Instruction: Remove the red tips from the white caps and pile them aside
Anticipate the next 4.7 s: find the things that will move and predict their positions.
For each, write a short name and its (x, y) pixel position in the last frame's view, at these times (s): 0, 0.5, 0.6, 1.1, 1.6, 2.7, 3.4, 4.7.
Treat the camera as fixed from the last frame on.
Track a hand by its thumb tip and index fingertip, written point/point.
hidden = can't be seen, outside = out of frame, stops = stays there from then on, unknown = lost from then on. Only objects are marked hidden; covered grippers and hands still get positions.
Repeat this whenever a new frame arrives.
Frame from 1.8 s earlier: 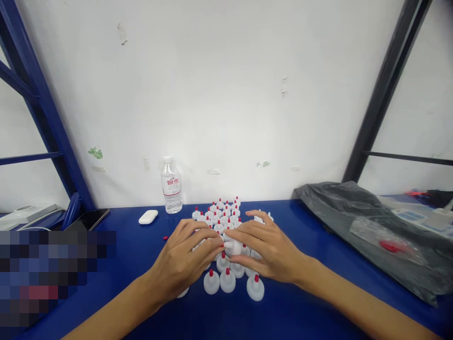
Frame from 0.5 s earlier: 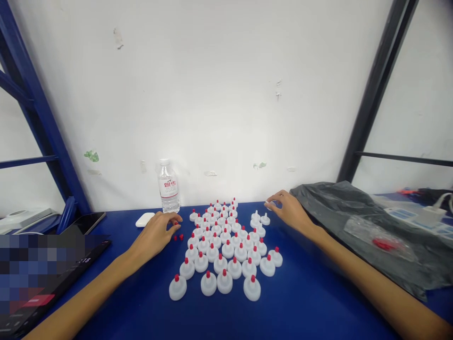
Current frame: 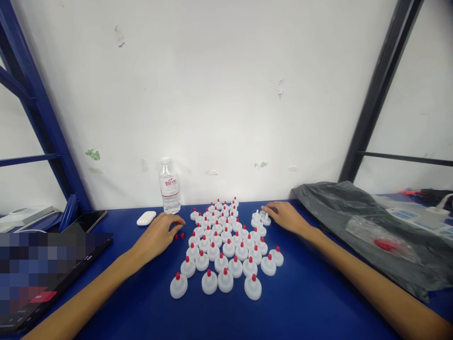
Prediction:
white nozzle cap: (277, 257) (277, 257) (277, 257) (277, 257) (259, 216) (242, 236) (267, 211) hidden
white nozzle cap: (255, 236) (255, 236) (255, 236) (255, 236) (255, 236) (255, 236) (255, 236) (258, 213)
small red tip: (278, 248) (278, 248) (278, 248) (278, 248) (258, 206) (199, 225) (175, 220) hidden
small red tip: (256, 230) (256, 230) (256, 230) (256, 230) (256, 230) (256, 230) (256, 230) (251, 211)
left hand: (182, 224)/(185, 226) (184, 224)/(187, 230) (184, 224)/(187, 229) (184, 223)/(187, 228) (195, 226)/(203, 219) (196, 221)/(188, 241) (180, 220)/(181, 221) (187, 217)/(192, 218)
right hand: (264, 207)/(265, 214) (269, 198)/(268, 206) (270, 195)/(269, 205) (285, 256)/(277, 253) (258, 212)/(256, 212) (243, 244)/(242, 237) (266, 207)/(267, 209) (251, 213)/(251, 212)

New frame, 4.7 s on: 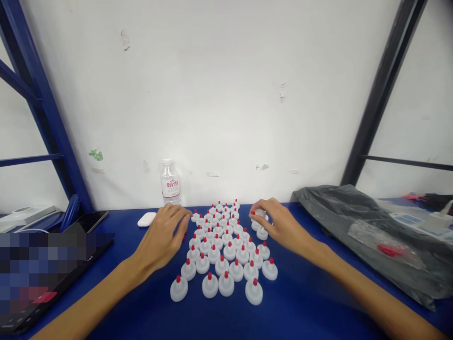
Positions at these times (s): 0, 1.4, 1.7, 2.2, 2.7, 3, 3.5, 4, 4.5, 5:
white nozzle cap: (259, 215) (266, 206) (277, 212) hidden hidden hidden hidden hidden hidden hidden
white nozzle cap: (264, 251) (264, 251) (264, 251) (264, 251) (267, 254) (267, 253) (259, 218) (242, 239) (240, 250) (242, 249)
small red tip: (253, 213) (179, 207) (178, 222) (175, 227) hidden hidden hidden hidden hidden hidden
small red tip: (265, 244) (265, 244) (265, 244) (265, 244) (267, 245) (268, 245) (256, 214) (232, 231) (229, 251) (232, 245)
left hand: (189, 218)/(193, 220) (185, 211)/(178, 226) (183, 221)/(185, 224) (178, 225)/(179, 230) (179, 223)/(178, 234) (179, 219)/(179, 227) (190, 221)/(189, 224) (210, 243)/(218, 238) (216, 253)/(230, 241) (215, 243)/(225, 232)
right hand: (253, 216)/(252, 214) (261, 208)/(260, 205) (275, 209)/(276, 211) (260, 221)/(259, 224) (267, 253)/(262, 248) (270, 259)/(266, 252) (256, 219)/(256, 219) (238, 260)/(234, 229) (234, 260)/(231, 247) (236, 251)/(234, 244)

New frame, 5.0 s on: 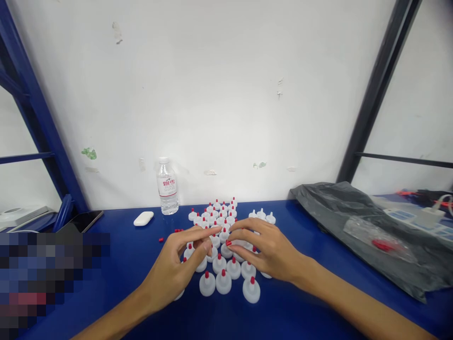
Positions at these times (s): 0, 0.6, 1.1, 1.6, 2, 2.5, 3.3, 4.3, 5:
white nozzle cap: (239, 246) (235, 247) (231, 250) (230, 251) (229, 250) (230, 254) (260, 202) (260, 223) hidden
small red tip: (229, 243) (227, 242) (218, 250) (218, 250) (217, 252) (216, 255) (173, 206) (173, 226) hidden
left hand: (212, 241)/(222, 230) (224, 259)/(226, 249) (218, 252)/(220, 250) (218, 255)/(214, 263) (223, 251)/(217, 273) (223, 258)/(218, 259) (178, 210)/(170, 225) (173, 227)/(178, 226) (170, 230)/(176, 231)
right hand: (233, 249)/(231, 242) (229, 260)/(223, 239) (226, 267)/(221, 239) (227, 269)/(219, 240) (235, 258)/(221, 240) (226, 280)/(221, 236) (259, 206)/(256, 198) (249, 225)/(247, 227) (251, 228)/(252, 228)

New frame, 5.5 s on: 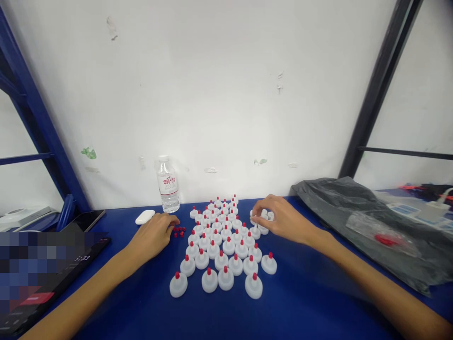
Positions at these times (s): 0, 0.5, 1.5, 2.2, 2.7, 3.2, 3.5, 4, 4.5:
white nozzle cap: (269, 264) (275, 262) (256, 218) (235, 223) (240, 218) (245, 214) (247, 212) (245, 216) (243, 205)
small red tip: (270, 255) (274, 250) (252, 212) hidden hidden hidden hidden hidden (243, 195)
left hand: (172, 225)/(179, 225) (176, 216)/(181, 215) (194, 225)/(199, 223) (176, 212)/(181, 213) (161, 205)/(164, 209) (170, 211)/(172, 218) (171, 211)/(173, 217) (174, 213)/(176, 220) (175, 212)/(176, 220)
right hand: (253, 218)/(256, 220) (276, 262)/(272, 258) (254, 212)/(252, 219) (227, 215)/(231, 223) (175, 227)/(179, 221) (244, 199)/(243, 200) (242, 211)/(243, 210) (237, 214)/(237, 215) (240, 198)/(244, 202)

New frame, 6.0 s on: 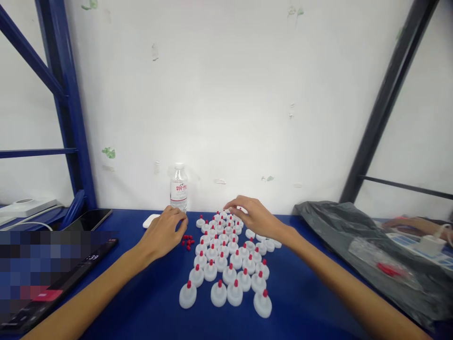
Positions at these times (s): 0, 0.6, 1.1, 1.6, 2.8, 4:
white nozzle cap: hidden (246, 235) (255, 244) (247, 233) (233, 242) (260, 205)
small red tip: hidden hidden (253, 239) (239, 226) (223, 238) (183, 207)
left hand: (188, 219)/(188, 226) (189, 220)/(190, 226) (189, 219)/(190, 225) (194, 219)/(198, 218) (222, 239)/(217, 253) (190, 207)/(182, 225)
right hand: (233, 209)/(225, 210) (240, 232)/(241, 234) (253, 248)/(252, 242) (240, 226)/(239, 229) (225, 257)/(224, 228) (255, 211)/(251, 202)

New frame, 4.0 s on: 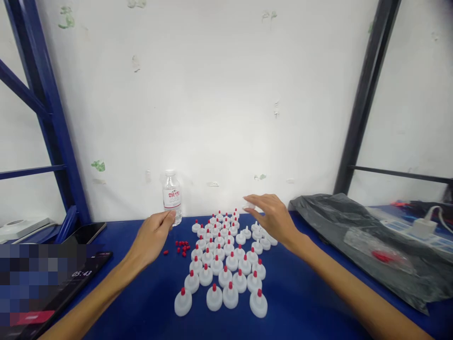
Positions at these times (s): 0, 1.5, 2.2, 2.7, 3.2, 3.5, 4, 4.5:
white nozzle cap: (252, 257) (254, 257) (243, 231) (241, 231) (232, 251) (230, 254) (227, 250) (233, 235)
small red tip: (173, 214) (182, 242) hidden hidden hidden hidden hidden hidden
small red tip: (253, 249) (254, 250) (241, 221) (237, 223) (220, 253) (218, 256) (218, 246) (206, 236)
left hand: (181, 214)/(173, 233) (181, 244)/(184, 245) (189, 231)/(196, 232) (198, 239)/(207, 238) (220, 257)/(222, 248) (216, 257)/(213, 264) (218, 243)/(212, 266) (205, 229)/(195, 254)
right hand: (245, 212)/(241, 203) (259, 262)/(250, 257) (240, 228)/(239, 232) (234, 227)/(238, 237) (219, 272)/(211, 227) (218, 282)/(208, 231) (219, 274)/(211, 233) (231, 241)/(226, 223)

